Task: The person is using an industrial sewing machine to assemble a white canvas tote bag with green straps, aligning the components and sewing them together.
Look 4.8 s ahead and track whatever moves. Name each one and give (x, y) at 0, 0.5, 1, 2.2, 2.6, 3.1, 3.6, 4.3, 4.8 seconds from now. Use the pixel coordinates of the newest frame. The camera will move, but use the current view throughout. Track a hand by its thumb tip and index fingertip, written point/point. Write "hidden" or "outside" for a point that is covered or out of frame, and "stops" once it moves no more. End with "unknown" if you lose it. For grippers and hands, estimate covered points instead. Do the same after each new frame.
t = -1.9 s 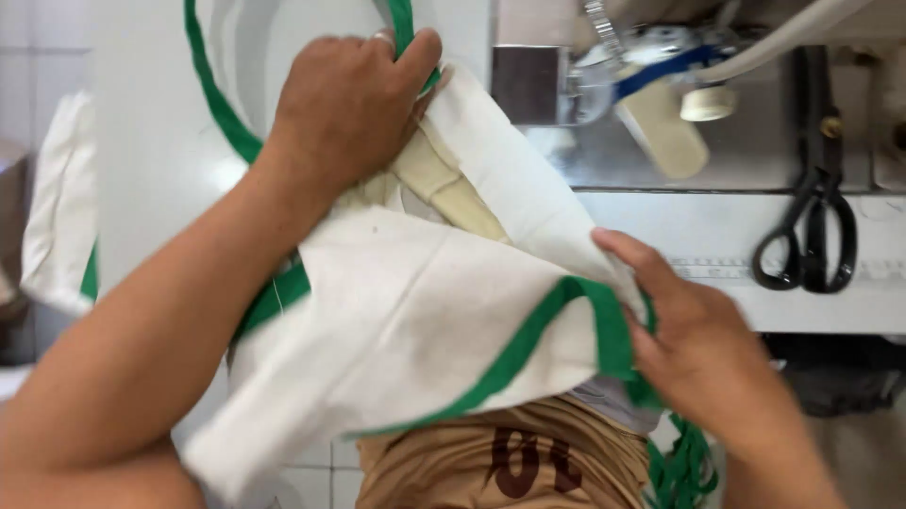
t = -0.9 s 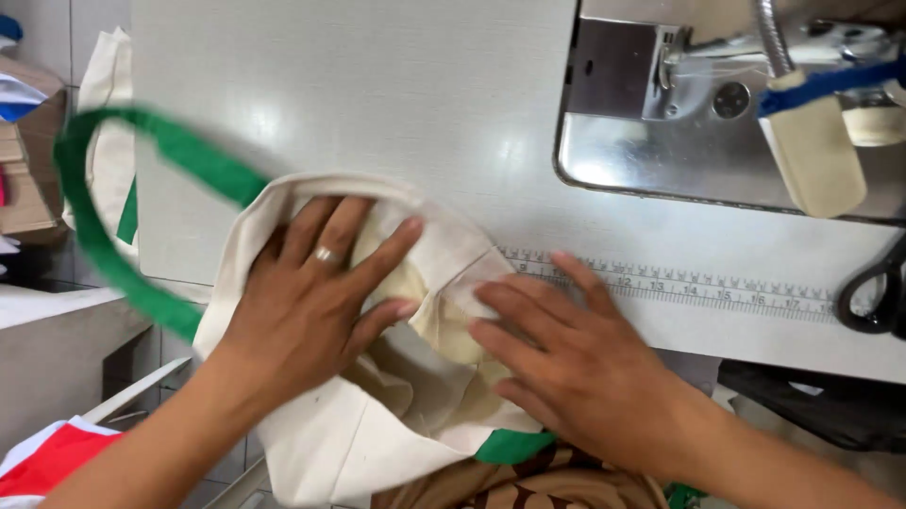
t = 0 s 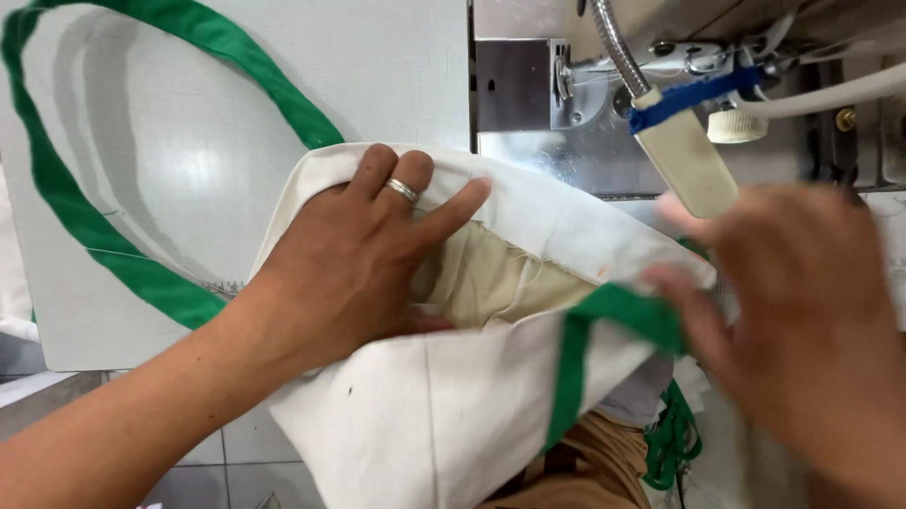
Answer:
white canvas tote bag with green straps: (474, 346) (531, 331) (536, 355) (539, 359) (536, 354) (534, 348) (536, 342) (524, 334) (531, 333)
left hand: (450, 318)/(482, 183) (479, 307)/(512, 164) (467, 311)/(452, 234) (591, 248)/(551, 237) (598, 228)/(560, 236) (579, 212)/(556, 217) (563, 204)/(544, 224) (590, 229)/(549, 209) (591, 198)/(553, 226)
right hand: (649, 292)/(698, 256) (722, 305)/(631, 346) (680, 285)/(656, 266) (616, 246)/(625, 236) (623, 230)/(628, 232) (629, 230)/(636, 230) (648, 255)/(638, 250) (637, 231)/(644, 216) (643, 228)/(634, 228)

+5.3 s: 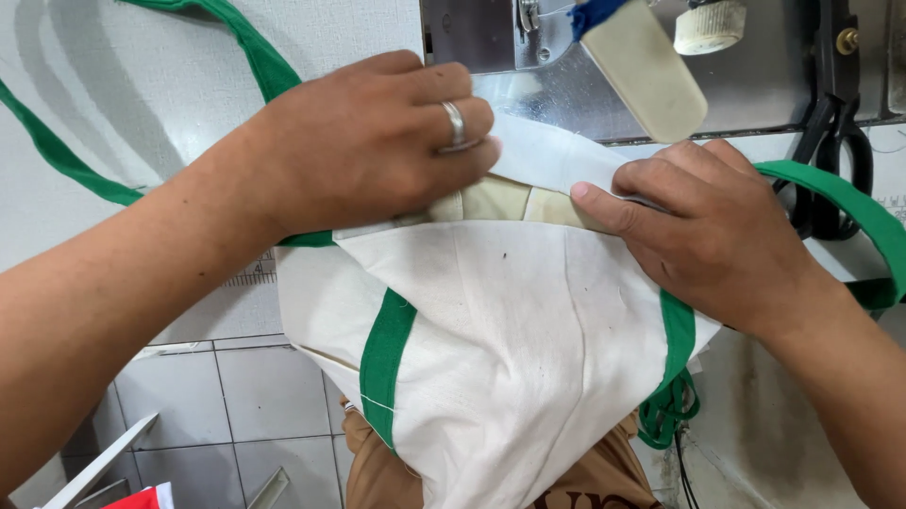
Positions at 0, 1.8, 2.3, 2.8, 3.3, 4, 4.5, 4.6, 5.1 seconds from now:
white canvas tote bag with green straps: (503, 283) (315, 140) (294, 163) (341, 269) (349, 273) (354, 297) (362, 288) (361, 273) (356, 267)
left hand: (473, 140)/(467, 147) (442, 34)/outside (431, 152)/(436, 136) (513, 214)/(556, 135) (501, 254)/(544, 136) (462, 296)/(553, 143) (523, 210)/(589, 213) (541, 186)/(512, 217) (531, 142)/(508, 186)
right hand: (629, 194)/(582, 200) (558, 74)/(550, 47) (554, 141)/(536, 129) (569, 234)/(580, 177) (607, 357)/(595, 357) (538, 462)/(514, 447) (613, 337)/(619, 330) (566, 317)/(586, 310) (543, 280)/(561, 288)

